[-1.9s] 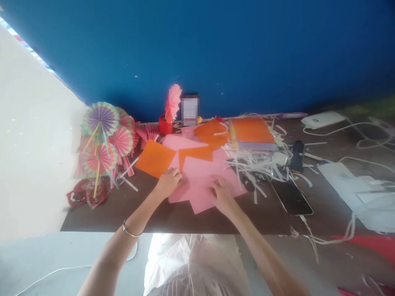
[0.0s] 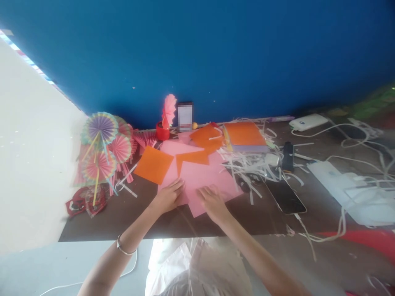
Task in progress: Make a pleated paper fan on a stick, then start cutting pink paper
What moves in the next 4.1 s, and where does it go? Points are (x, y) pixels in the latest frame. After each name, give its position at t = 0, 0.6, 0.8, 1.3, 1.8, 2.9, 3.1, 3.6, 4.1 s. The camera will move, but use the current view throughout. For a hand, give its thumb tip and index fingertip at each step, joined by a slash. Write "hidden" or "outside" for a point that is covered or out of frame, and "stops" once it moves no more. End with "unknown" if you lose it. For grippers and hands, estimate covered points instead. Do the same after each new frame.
pink paper sheet: (197, 179) (195, 181) (195, 182) (187, 177) (194, 181) (197, 190) (198, 189) (189, 184) (182, 173)
left hand: (181, 194)/(186, 185) (189, 192)/(195, 190) (189, 193)/(194, 192) (178, 185)/(183, 184) (189, 192)/(192, 191) (191, 188)/(191, 182) (193, 195)/(196, 192) (184, 200)/(190, 199) (179, 194)/(186, 191)
right hand: (204, 194)/(196, 192) (202, 192)/(198, 193) (201, 195)/(199, 197) (219, 195)/(216, 197) (202, 191)/(195, 190) (216, 198)/(204, 195) (213, 197)/(203, 193) (197, 197)/(195, 196) (197, 186)/(192, 182)

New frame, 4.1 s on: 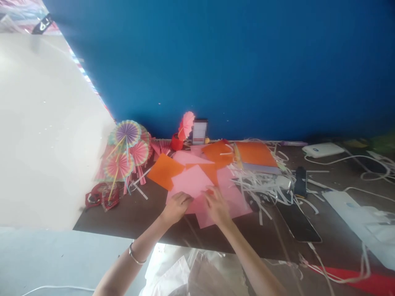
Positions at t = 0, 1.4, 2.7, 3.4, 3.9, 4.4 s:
pink paper sheet: (193, 182) (200, 180) (195, 200) (191, 201) (193, 186) (197, 173)
left hand: (188, 202)/(195, 200) (193, 200)/(192, 201) (197, 179)/(198, 175) (196, 176)/(196, 179) (187, 169)/(184, 164) (186, 170)/(187, 167)
right hand: (207, 196)/(202, 192) (210, 193)/(214, 193) (207, 190)/(206, 189) (201, 184)/(202, 185) (210, 179)/(208, 182) (216, 180)/(215, 177)

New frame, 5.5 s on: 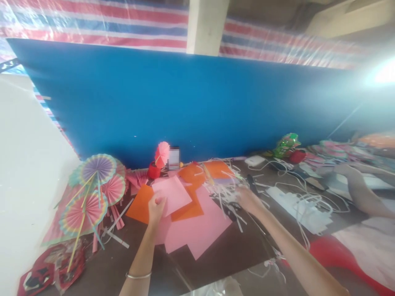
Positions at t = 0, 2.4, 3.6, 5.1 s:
pink paper sheet: (171, 195) (160, 192) (179, 200) (163, 193)
left hand: (165, 197)/(163, 192) (156, 198)/(148, 191) (173, 211)/(169, 197) (160, 200)/(151, 193)

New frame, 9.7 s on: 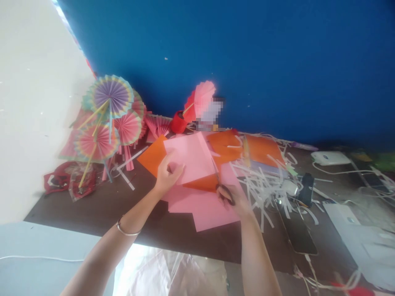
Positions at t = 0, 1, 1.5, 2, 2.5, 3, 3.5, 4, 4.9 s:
pink paper sheet: (189, 158) (189, 158) (189, 158) (189, 158) (189, 158) (188, 159) (189, 158) (190, 158) (196, 166)
left hand: (183, 165)/(176, 151) (182, 165)/(177, 151) (182, 165)/(177, 151) (183, 165)/(176, 150) (183, 165)/(176, 150) (183, 164)/(176, 152) (183, 165)/(177, 152) (183, 166)/(178, 153) (190, 173)/(184, 158)

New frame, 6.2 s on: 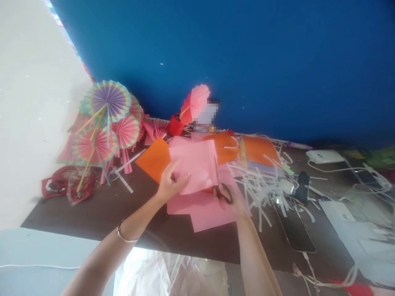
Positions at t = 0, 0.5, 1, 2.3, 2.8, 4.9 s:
pink paper sheet: (194, 167) (194, 166) (192, 166) (192, 166) (192, 167) (200, 176)
left hand: (188, 175)/(182, 159) (187, 175)/(181, 159) (187, 174)/(182, 159) (186, 173)/(181, 158) (186, 174)/(181, 159) (193, 184)/(190, 167)
right hand: (218, 184)/(217, 196) (217, 183)/(216, 193) (216, 184)/(217, 193) (215, 184)/(221, 196) (215, 183)/(221, 195) (221, 183)/(217, 185)

